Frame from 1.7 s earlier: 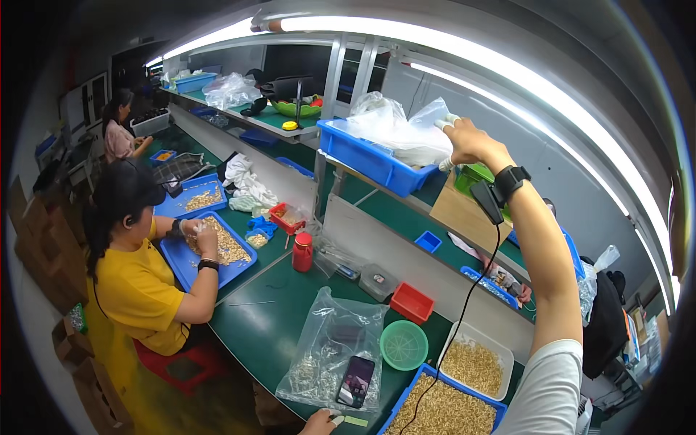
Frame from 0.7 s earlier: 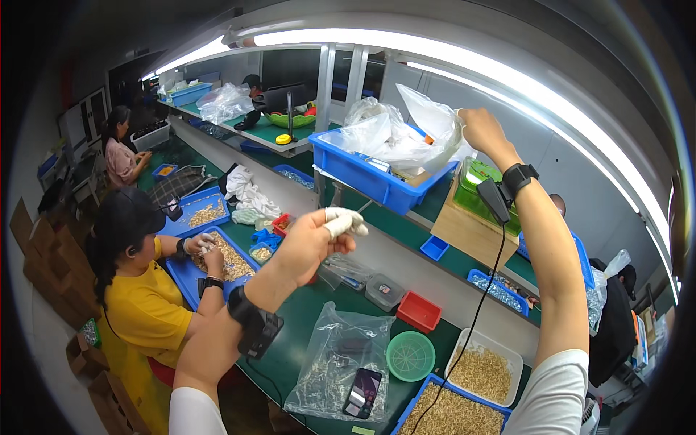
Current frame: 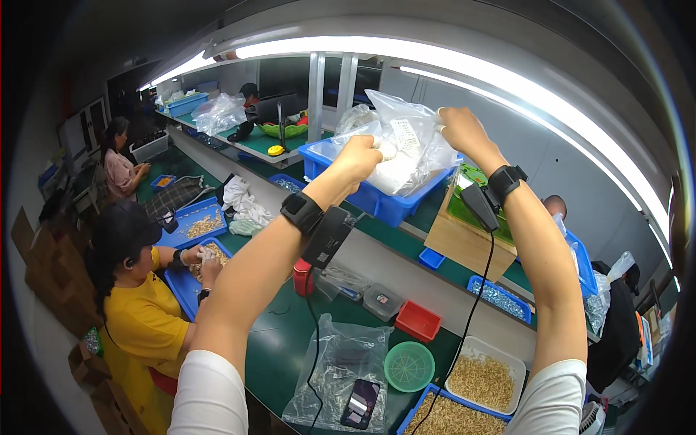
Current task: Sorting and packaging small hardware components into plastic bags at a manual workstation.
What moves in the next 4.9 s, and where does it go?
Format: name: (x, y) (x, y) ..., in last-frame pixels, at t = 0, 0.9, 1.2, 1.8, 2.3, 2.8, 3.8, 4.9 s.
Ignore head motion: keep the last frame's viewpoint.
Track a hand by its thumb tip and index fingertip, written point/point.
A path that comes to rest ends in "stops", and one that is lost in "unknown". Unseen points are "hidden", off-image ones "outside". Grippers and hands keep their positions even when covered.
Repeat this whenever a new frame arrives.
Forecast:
clear labelled pack of small zip bags: (407, 147) (296, 349) (326, 419) outside outside outside outside outside
left hand: (393, 156)/(390, 151) (287, 363)/(293, 348) (316, 424)/(319, 413) outside outside outside outside outside
right hand: (447, 128)/(442, 122) (332, 354)/(327, 346) (349, 414)/(348, 409) outside outside outside outside outside

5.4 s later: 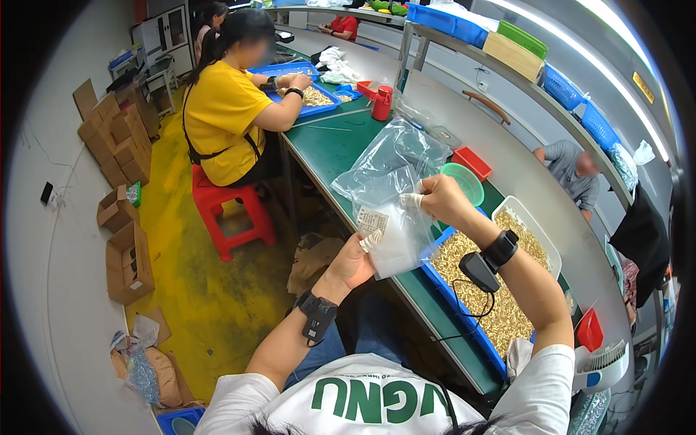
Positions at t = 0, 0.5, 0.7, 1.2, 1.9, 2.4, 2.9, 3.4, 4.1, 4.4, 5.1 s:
clear labelled pack of small zip bags: (391, 228) (387, 235) (387, 236) (373, 215) (368, 211) (370, 211) (376, 212) (364, 174) (477, 21) (452, 12) hidden
small clear zip bag: hidden hidden hidden hidden hidden hidden hidden hidden (344, 181) (348, 185) (390, 269)
left hand: (374, 231)/(389, 219) (362, 230)/(383, 220) (364, 228)/(382, 218) (353, 214)/(371, 198) (347, 210)/(368, 193) (350, 213)/(372, 195) (357, 211)/(377, 196) (337, 185)/(359, 173) (334, 175)/(349, 175) (339, 189)/(353, 184) (386, 263)/(388, 259)
right hand: (408, 203)/(413, 206) (418, 219)/(417, 218) (418, 220)/(415, 215) (411, 202)/(411, 197) (406, 205)/(407, 202) (408, 206)/(409, 203) (402, 196)/(403, 193) (384, 157)/(383, 156) (491, 9)/(496, 11) (473, 35)/(463, 26) (404, 266)/(400, 256)

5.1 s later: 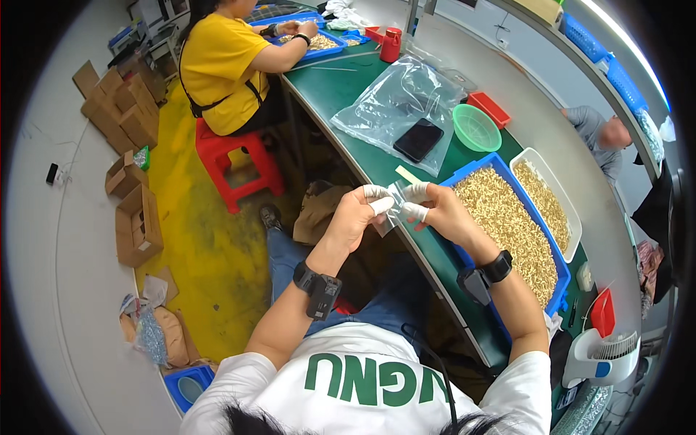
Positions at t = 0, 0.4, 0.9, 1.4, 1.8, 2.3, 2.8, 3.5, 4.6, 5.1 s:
small clear zip bag: (391, 209) (398, 200) (397, 226) (398, 232) (396, 232) (396, 225) (401, 232) (380, 213) (393, 206) (394, 210)
light green paper label: (408, 175) (408, 175) (408, 175) (408, 175) (408, 175) (408, 175) (408, 175) (406, 177) (408, 193) (407, 198)
left hand: (387, 201)/(389, 198) (379, 184)/(377, 178) (395, 221)/(397, 222) (394, 225)/(397, 227) (392, 225)/(395, 228) (393, 219)/(388, 217) (391, 240)/(392, 231) (373, 220)/(373, 214) (391, 210)/(388, 204) (394, 215)/(390, 206)
right hand: (406, 206)/(403, 195) (416, 206)/(416, 211) (402, 227)/(406, 226) (404, 233)/(404, 231) (401, 232)/(400, 233) (408, 226)/(416, 224) (415, 230)/(417, 227) (414, 182)/(415, 170) (405, 199)/(411, 191) (403, 207)/(405, 197)

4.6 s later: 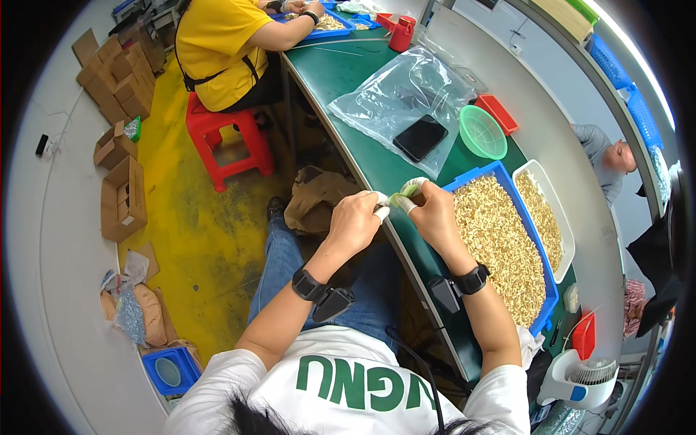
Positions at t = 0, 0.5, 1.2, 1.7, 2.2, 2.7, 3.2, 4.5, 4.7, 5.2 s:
small clear zip bag: (387, 206) (388, 210) (383, 216) (386, 219) (382, 199) (378, 204) (378, 191) (376, 212) (375, 224) (382, 213)
light green paper label: (405, 194) (404, 199) (397, 208) (391, 214) (384, 194) (374, 200) (375, 196) (386, 217) (387, 229) (392, 217)
left hand: (384, 210)/(382, 202) (386, 215)/(383, 205) (379, 220)/(382, 207) (376, 217)/(382, 200) (374, 205)/(369, 174) (372, 203)/(367, 175) (362, 195)/(362, 184) (373, 198)/(375, 193) (376, 208)/(378, 202) (386, 194)/(388, 188)
right hand: (401, 200)/(408, 192) (398, 208)/(400, 197) (393, 215)/(394, 202) (404, 216)/(394, 205) (393, 203)/(397, 200) (394, 206)/(392, 202) (394, 199)/(391, 193) (388, 203)/(391, 197) (390, 211)/(392, 203) (398, 204)/(403, 196)

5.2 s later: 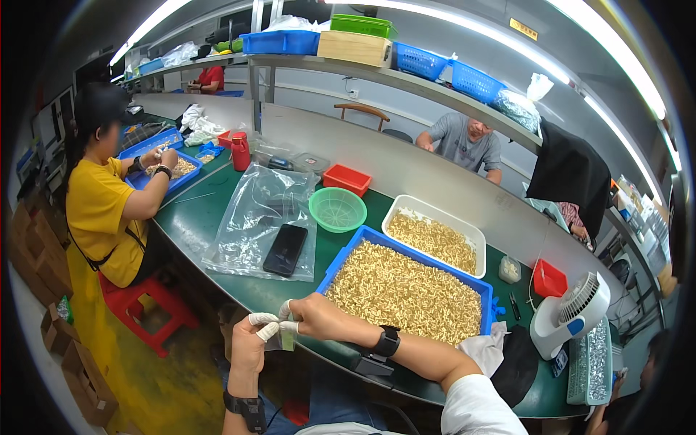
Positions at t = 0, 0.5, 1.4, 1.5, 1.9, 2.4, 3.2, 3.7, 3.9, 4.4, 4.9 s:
small clear zip bag: (280, 338) (278, 327) (279, 332) (280, 334) (317, 299) (332, 327) (338, 333) (332, 331) (323, 313) (330, 300) (332, 298)
light green paper label: (287, 339) (282, 329) (285, 333) (286, 335) (323, 299) (338, 327) (345, 331) (333, 309) (328, 299) hidden hidden
small teal spool of white thread: hidden hidden (435, 52) (442, 43) (364, 242) (368, 255) (342, 308) (336, 317) (330, 314) (338, 315) (341, 314)
left hand: (275, 322)/(274, 316) (273, 310)/(278, 306) (273, 317)/(280, 312) (273, 319)/(280, 313) (305, 289)/(311, 281) (325, 314)/(330, 307) (331, 319)/(328, 309) (342, 327)/(330, 306) (331, 325)/(321, 306) (327, 324)/(328, 316) (327, 322)/(332, 309)
right hand: (287, 326)/(288, 316) (436, 41)/(438, 42) (446, 52)/(447, 52) (450, 46)/(450, 45) (415, 145)/(412, 139) (378, 258)/(387, 251) (352, 308)/(346, 284) (346, 319)/(340, 299) (348, 313)/(343, 300) (348, 315)/(347, 311) (348, 315)/(349, 312)

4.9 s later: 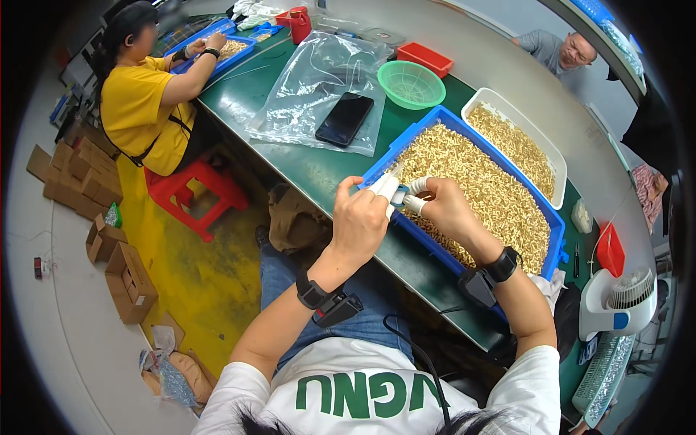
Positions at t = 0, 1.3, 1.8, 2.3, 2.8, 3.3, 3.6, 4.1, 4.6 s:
small clear zip bag: (391, 176) (392, 206) (392, 243) stops
light green paper label: hidden (398, 181) (404, 242) (400, 245) stops
small teal spool of white thread: (399, 197) (396, 192) (396, 212) (393, 214) (391, 212) (389, 213) (390, 212) (396, 218) (398, 211)
left hand: (381, 205)/(389, 189) (386, 204)/(386, 184) (390, 222)/(400, 205) (388, 220)/(398, 206) (386, 216)/(399, 206) (385, 214)/(399, 206) (386, 215)/(399, 207) (391, 221)/(404, 208) (391, 212)/(401, 205)
right hand: (408, 201)/(409, 199) (404, 202)/(407, 197) (412, 220)/(408, 197) (409, 221)/(403, 199) (405, 223)/(399, 199) (404, 221)/(398, 196) (408, 218)/(401, 196) (411, 222)/(398, 193) (415, 224)/(396, 193)

